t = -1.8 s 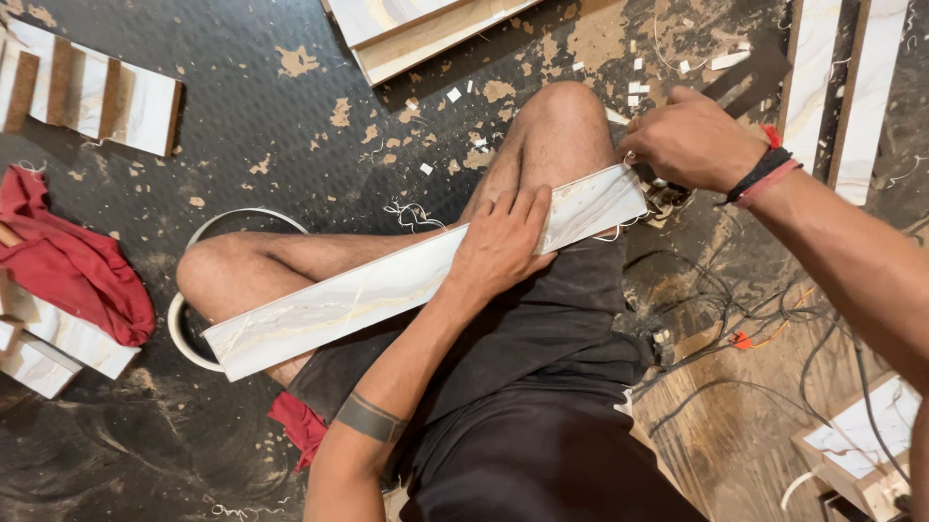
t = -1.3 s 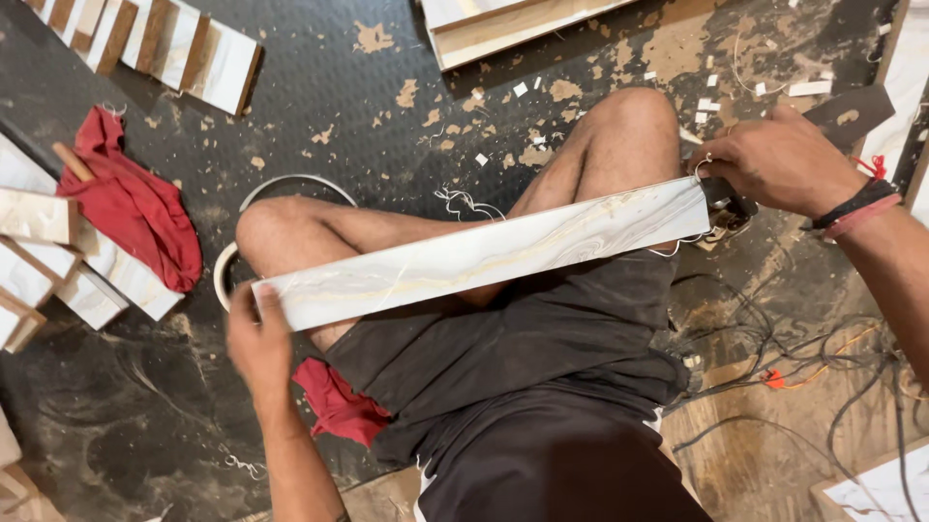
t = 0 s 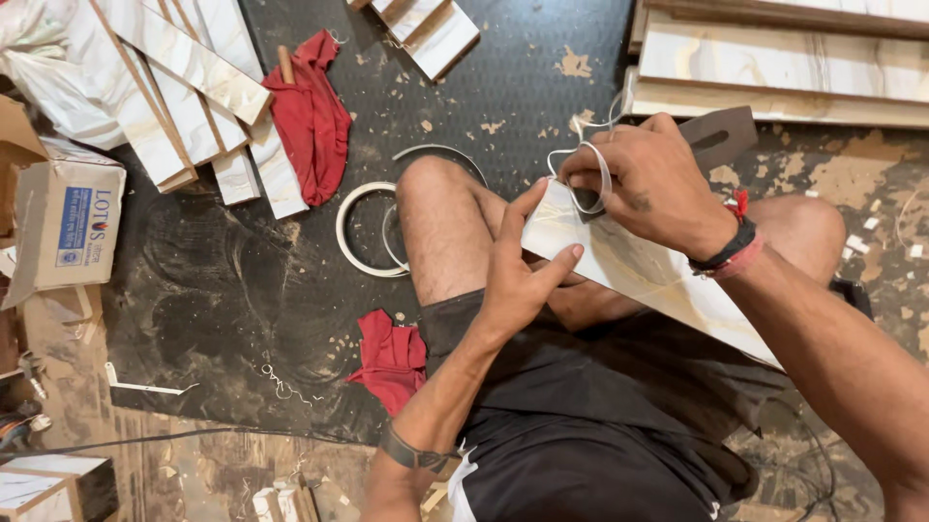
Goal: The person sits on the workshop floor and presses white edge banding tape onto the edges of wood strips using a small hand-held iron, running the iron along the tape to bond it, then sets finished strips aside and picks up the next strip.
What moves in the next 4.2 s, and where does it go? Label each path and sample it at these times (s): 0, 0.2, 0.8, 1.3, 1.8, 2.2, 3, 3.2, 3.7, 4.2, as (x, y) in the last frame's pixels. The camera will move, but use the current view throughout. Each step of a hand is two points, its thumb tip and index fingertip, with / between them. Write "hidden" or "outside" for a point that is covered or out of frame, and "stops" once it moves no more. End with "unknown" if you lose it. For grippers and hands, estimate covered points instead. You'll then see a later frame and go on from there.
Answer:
marble-patterned wood strip: (660, 283) (640, 298) (618, 342) (605, 356) (633, 345) (672, 333) outside outside outside outside
marble-patterned wood strip: (784, 61) (784, 61) (784, 61) (784, 61) (784, 61) (784, 61) (784, 61) (784, 61) (784, 61) outside
flat slotted metal blade: (694, 145) (686, 132) (625, 75) (635, 86) (609, 131) (636, 204) (880, 346) outside outside (898, 125)
left hand: (575, 251)/(542, 184) (577, 251)/(543, 184) (594, 251)/(551, 201) (594, 263)/(548, 189) (601, 270)/(583, 235) (609, 266)/(584, 213) (574, 233)/(581, 206) (554, 254)/(559, 233) (513, 247)/(534, 235) outside
right hand: (580, 183)/(573, 181) (563, 177)/(557, 173) (570, 217)/(549, 206) (564, 221)/(555, 210) (564, 262)/(540, 253) (628, 201)/(604, 182) (815, 341)/(895, 300) outside outside (823, 88)/(838, 24)

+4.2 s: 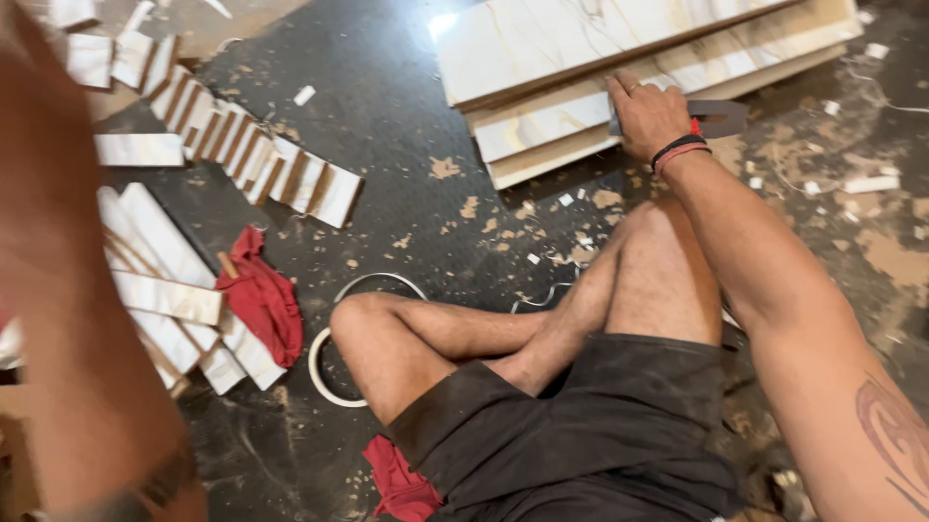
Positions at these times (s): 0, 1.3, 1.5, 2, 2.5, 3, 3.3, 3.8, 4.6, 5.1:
marble-patterned wood strip: (653, 84) (538, 350) (533, 353) (528, 354) (531, 357) (532, 353) (535, 354) (536, 356) (541, 354) (553, 348)
flat slotted metal blade: (697, 119) hidden hidden (741, 398) (772, 400) (799, 362) (808, 368) (784, 305) (911, 247) (899, 221)
left hand: (84, 78)/(55, 30) (566, 371)/(545, 313) (643, 369)/(625, 294) (645, 363)/(632, 293) (645, 365)/(637, 297) (644, 358)/(637, 291) (651, 362)/(644, 296) (652, 356)/(641, 290) (653, 373)/(634, 298) (385, 384)/(352, 372)
right hand: (624, 116)/(604, 70) (639, 357)/(634, 314) (759, 388)/(700, 366) (783, 359)/(775, 352) (778, 339)/(776, 333) (778, 318)/(786, 322) (791, 322)/(788, 323) (774, 275)/(771, 272) (767, 264)/(752, 258) (782, 266)/(772, 257)

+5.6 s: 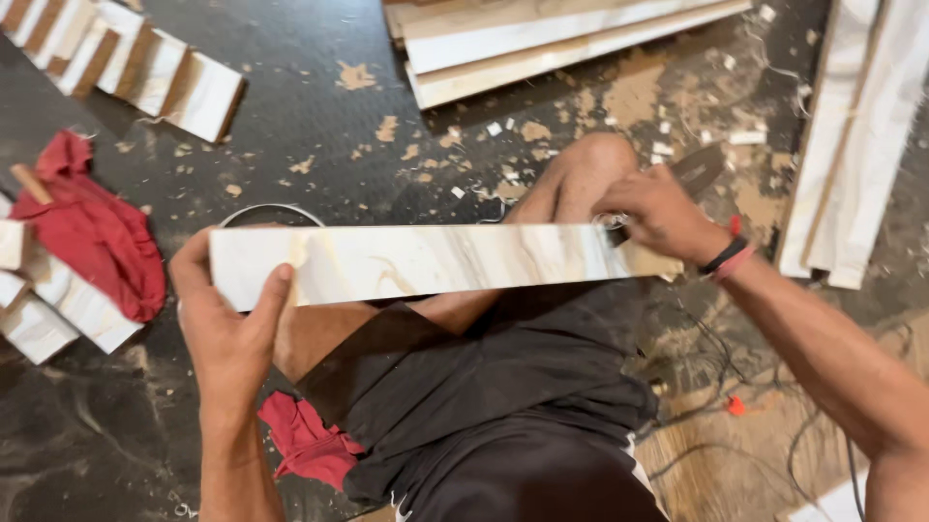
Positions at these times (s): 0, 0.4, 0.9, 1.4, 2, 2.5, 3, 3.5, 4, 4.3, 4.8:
marble-patterned wood strip: (443, 261) (469, 268) (469, 262) (527, 263) (535, 247) (563, 262) (510, 266) (584, 231) (877, 120) (806, 173) (806, 173)
marble-patterned wood strip: (530, 29) (530, 29) (530, 29) (530, 29) (530, 29) (530, 29) (530, 29) (530, 29) (530, 29) (530, 29) outside
flat slotted metal blade: (685, 181) (441, 122) (384, 96) (298, 100) (344, 104) (330, 171) (585, 175) (768, 251) (881, 162) (815, 108) (715, 229)
left hand: (286, 270)/(219, 236) (375, 265)/(297, 211) (383, 260)/(322, 207) (396, 254)/(355, 212) (425, 250)/(391, 214) (453, 242)/(424, 205) (429, 261)/(376, 193) (344, 215)/(352, 205) (370, 175)/(380, 188) (298, 89)/(246, 65) (438, 67)/outside
right hand: (628, 209)/(600, 210) (368, 198)/(352, 208) (318, 192)/(316, 201) (335, 268)/(306, 269) (354, 248)/(352, 241) (383, 302)/(363, 302) (547, 202)/(557, 151) (637, 279)/(672, 207) (818, 153)/(893, 147) (778, 81)/(772, 98) (598, 335)/(572, 345)

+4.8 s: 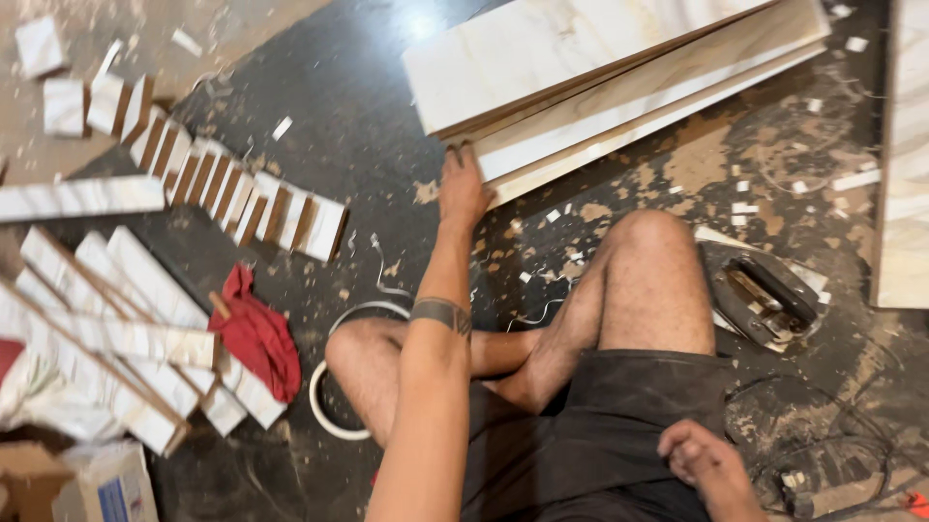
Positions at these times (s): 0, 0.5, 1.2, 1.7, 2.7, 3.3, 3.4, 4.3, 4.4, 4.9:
marble-patterned wood strip: (639, 94) (638, 156) (573, 412) (547, 393) (540, 390) (540, 388) (543, 389) (552, 392) (556, 392) (536, 402)
flat slotted metal blade: (812, 331) (713, 458) (778, 470) (778, 422) (792, 434) (803, 358) (808, 348) outside outside (922, 298)
left hand: (497, 182)/(464, 127) (523, 286)/(510, 239) (392, 469)/(390, 404) (633, 430)/(618, 344) (665, 402)/(649, 329) (671, 403)/(654, 332) (673, 400)/(655, 331) (525, 387)/(518, 347) (420, 399)/(383, 384) (374, 437)/(362, 416)
right hand: (691, 442)/(664, 448) (718, 399)/(680, 402) (823, 431)/(800, 429) (803, 371)/(796, 361) (782, 359)/(780, 366) (787, 328)/(791, 325) (785, 312)/(789, 307) (789, 304)/(781, 292) (800, 302)/(793, 292) (791, 313)/(780, 299)

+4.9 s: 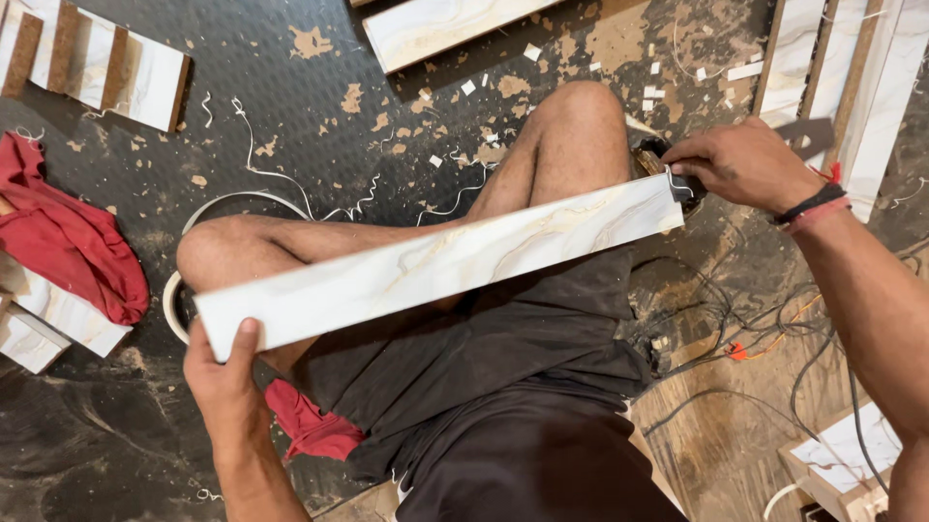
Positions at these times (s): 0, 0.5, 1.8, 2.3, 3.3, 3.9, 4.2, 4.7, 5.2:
marble-patterned wood strip: (443, 264) (429, 263) (414, 332) (479, 314) (448, 223) outside (907, 22) (872, 85) (872, 85)
marble-patterned wood strip: (453, 26) (453, 26) (453, 26) (453, 26) (453, 26) (453, 26) (453, 26) outside (662, 28)
flat slotted metal blade: (777, 148) (676, 169) (331, 12) (302, 106) (613, 226) outside (681, 130) (582, 250) (616, 186)
left hand: (250, 317)/(230, 298) (273, 285)/(224, 246) (410, 276)/(341, 205) (415, 265)/(367, 222) (346, 243)/(321, 206) (378, 228)/(378, 209) (416, 142)/(396, 104) (425, 57)/outside (405, 228)/(409, 186)
right hand: (675, 171)/(666, 160) (588, 190)/(550, 196) (332, 187)/(309, 195) (382, 285)/(343, 286) (588, 254)/(602, 180) (871, 18)/outside (647, 144)/(675, 119) (556, 248)/(583, 226) (589, 183)/(610, 161)

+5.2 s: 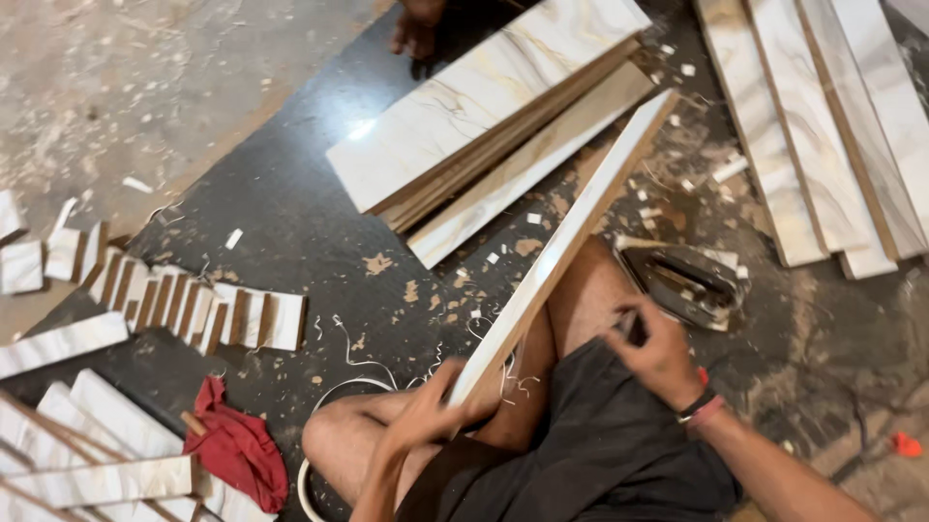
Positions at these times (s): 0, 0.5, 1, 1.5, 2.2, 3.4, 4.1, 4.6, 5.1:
marble-patterned wood strip: (563, 254) (538, 417) (524, 427) (522, 429) (519, 425) (528, 427) (511, 420) (485, 417) (504, 396)
flat slotted metal blade: (631, 326) (742, 392) (719, 434) (744, 421) (744, 363) (735, 297) (774, 251) (753, 267) (532, 296)
left hand: (465, 402)/(464, 364) outside/(371, 465) (639, 391)/(609, 329) (642, 400)/(611, 331) (632, 393)/(606, 328) (640, 400)/(614, 334) (373, 467)/(331, 462) (353, 476)/(327, 460) (401, 437)/(353, 410)
right hand: (605, 330)/(618, 306) (769, 331)/(726, 336) (724, 388)/(715, 388) (736, 359)/(730, 358) (721, 328)/(723, 325) (701, 286)/(699, 281) (691, 292)/(683, 283) (708, 302)/(687, 302) (488, 357)/(474, 363)

